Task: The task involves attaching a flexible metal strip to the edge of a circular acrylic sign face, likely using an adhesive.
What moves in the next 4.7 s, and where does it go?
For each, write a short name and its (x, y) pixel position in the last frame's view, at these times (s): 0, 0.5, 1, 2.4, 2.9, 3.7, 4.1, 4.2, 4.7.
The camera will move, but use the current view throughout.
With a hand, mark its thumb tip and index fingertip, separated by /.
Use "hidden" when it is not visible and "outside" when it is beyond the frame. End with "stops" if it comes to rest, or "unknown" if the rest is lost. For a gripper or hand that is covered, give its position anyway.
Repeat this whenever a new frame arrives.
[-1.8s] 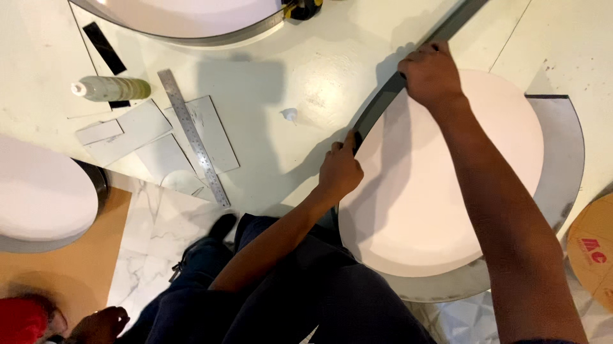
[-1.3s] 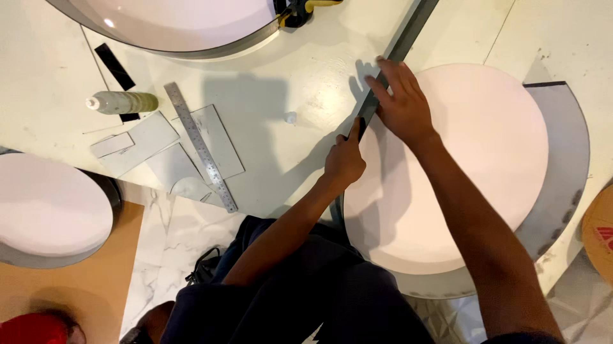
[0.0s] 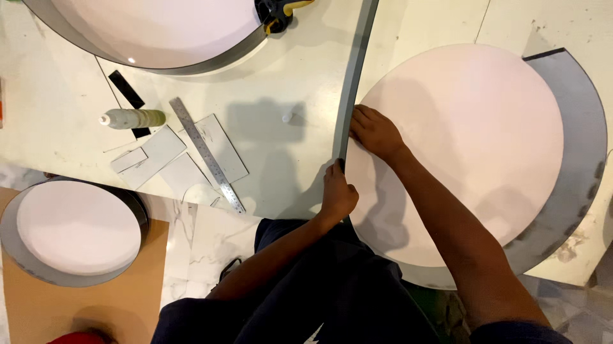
flexible gray metal strip: (341, 148) (343, 138) (341, 135) stops
left hand: (346, 186)/(336, 159) (344, 169)/(338, 142) (344, 171)/(339, 138) stops
right hand: (347, 130)/(348, 121) (345, 132)/(348, 123) (344, 137)/(346, 127) (347, 143)/(349, 128) stops

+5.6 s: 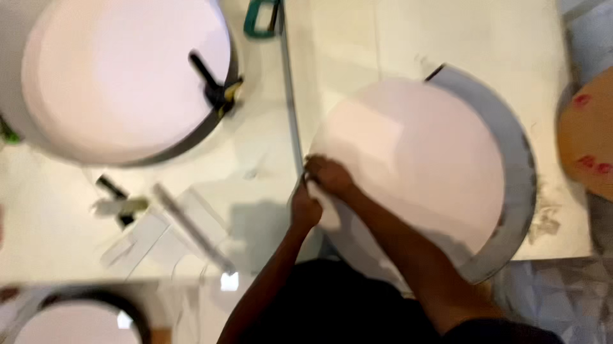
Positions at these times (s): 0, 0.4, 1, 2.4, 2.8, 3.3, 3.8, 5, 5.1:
right hand: (310, 182)/(310, 170) (309, 179)/(307, 169) (308, 175)/(308, 167) (309, 175)/(307, 164) (306, 177)/(305, 163) (308, 175)/(306, 165) (307, 178)/(307, 166) (306, 173)/(305, 157) (305, 173)/(305, 154)

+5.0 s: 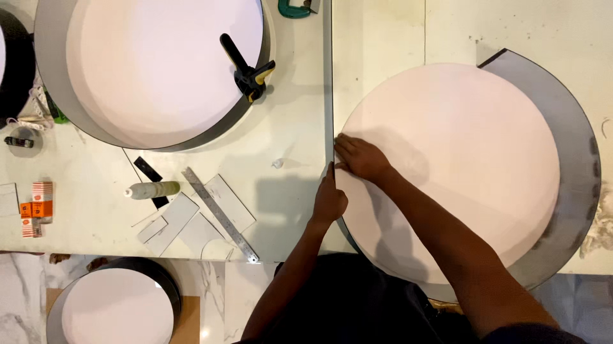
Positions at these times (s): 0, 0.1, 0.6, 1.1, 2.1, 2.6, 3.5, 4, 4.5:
flexible gray metal strip: (329, 158) (329, 157) (329, 155) (328, 149) (336, 146) (333, 135) (325, 138) (325, 151) (326, 131)
left hand: (338, 191)/(331, 162) (338, 191)/(331, 162) (336, 189)/(330, 159) (335, 189)/(328, 155) (336, 190)/(334, 147) (330, 171)/(334, 129) (331, 168)/(322, 143) (327, 176)/(319, 158) (327, 161)/(320, 133)
right hand: (335, 165)/(336, 148) (335, 165)/(336, 145) (335, 164)/(335, 145) (460, 160)/(490, 143) (427, 243)/(430, 226) (365, 267)/(354, 243) (330, 140)/(333, 122) (332, 135)/(335, 130) (333, 132)/(333, 128)

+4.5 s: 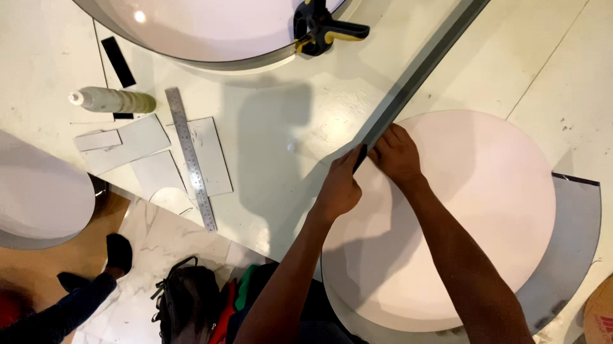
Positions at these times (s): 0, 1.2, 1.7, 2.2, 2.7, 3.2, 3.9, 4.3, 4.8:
flexible gray metal strip: (365, 141) (371, 138) (364, 157) (363, 194) (375, 181) (382, 171) (370, 170) (371, 161) (369, 171)
left hand: (351, 181)/(360, 143) (346, 186)/(360, 147) (353, 193)/(345, 165) (350, 232)/(348, 205) (366, 213)/(360, 193) (369, 203)/(364, 181) (354, 205)/(355, 181) (354, 197)/(355, 174) (353, 208)/(351, 180)
right hand: (368, 142)/(373, 138) (411, 93)/(412, 96) (426, 112)/(427, 109) (412, 138)/(411, 138) (418, 145)/(417, 144) (415, 148)/(416, 145) (398, 143)/(402, 146) (398, 137)/(402, 139) (412, 144)/(412, 143)

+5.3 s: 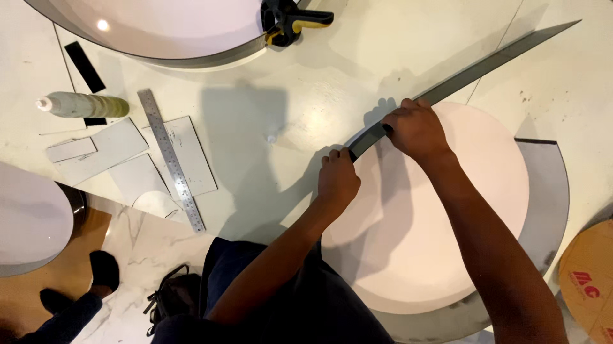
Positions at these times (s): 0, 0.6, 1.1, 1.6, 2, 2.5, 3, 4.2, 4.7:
flexible gray metal strip: (362, 144) (365, 144) (363, 142) (362, 142) (347, 158) (350, 154) stops
left hand: (350, 173)/(344, 154) (347, 174)/(343, 155) (348, 175)/(344, 152) (347, 174)/(343, 152) (336, 193)/(330, 173) (341, 184)/(333, 167) (344, 184)/(335, 166) (343, 178)/(336, 165) (348, 179)/(337, 162)
right hand: (387, 126)/(389, 124) (404, 126)/(401, 121) stops

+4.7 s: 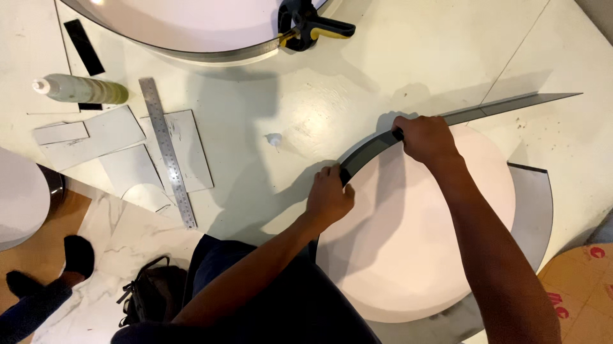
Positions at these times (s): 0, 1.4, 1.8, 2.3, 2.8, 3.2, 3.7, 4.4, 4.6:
flexible gray metal strip: (354, 161) (348, 168) (348, 168) (355, 161) (338, 179) (337, 178) (338, 177) (354, 157) (360, 152)
small white glue bottle: (274, 140) (274, 140) (274, 140) (274, 140) (274, 140) (274, 140) (302, 167) (364, 217) (365, 210)
left hand: (349, 189)/(338, 171) (336, 200)/(330, 180) (338, 199)/(330, 180) (352, 193)/(339, 164) (294, 184)/(290, 184) (280, 151)/(264, 130) (314, 164)/(307, 164) (375, 222)/(363, 232) (376, 214)/(366, 221)

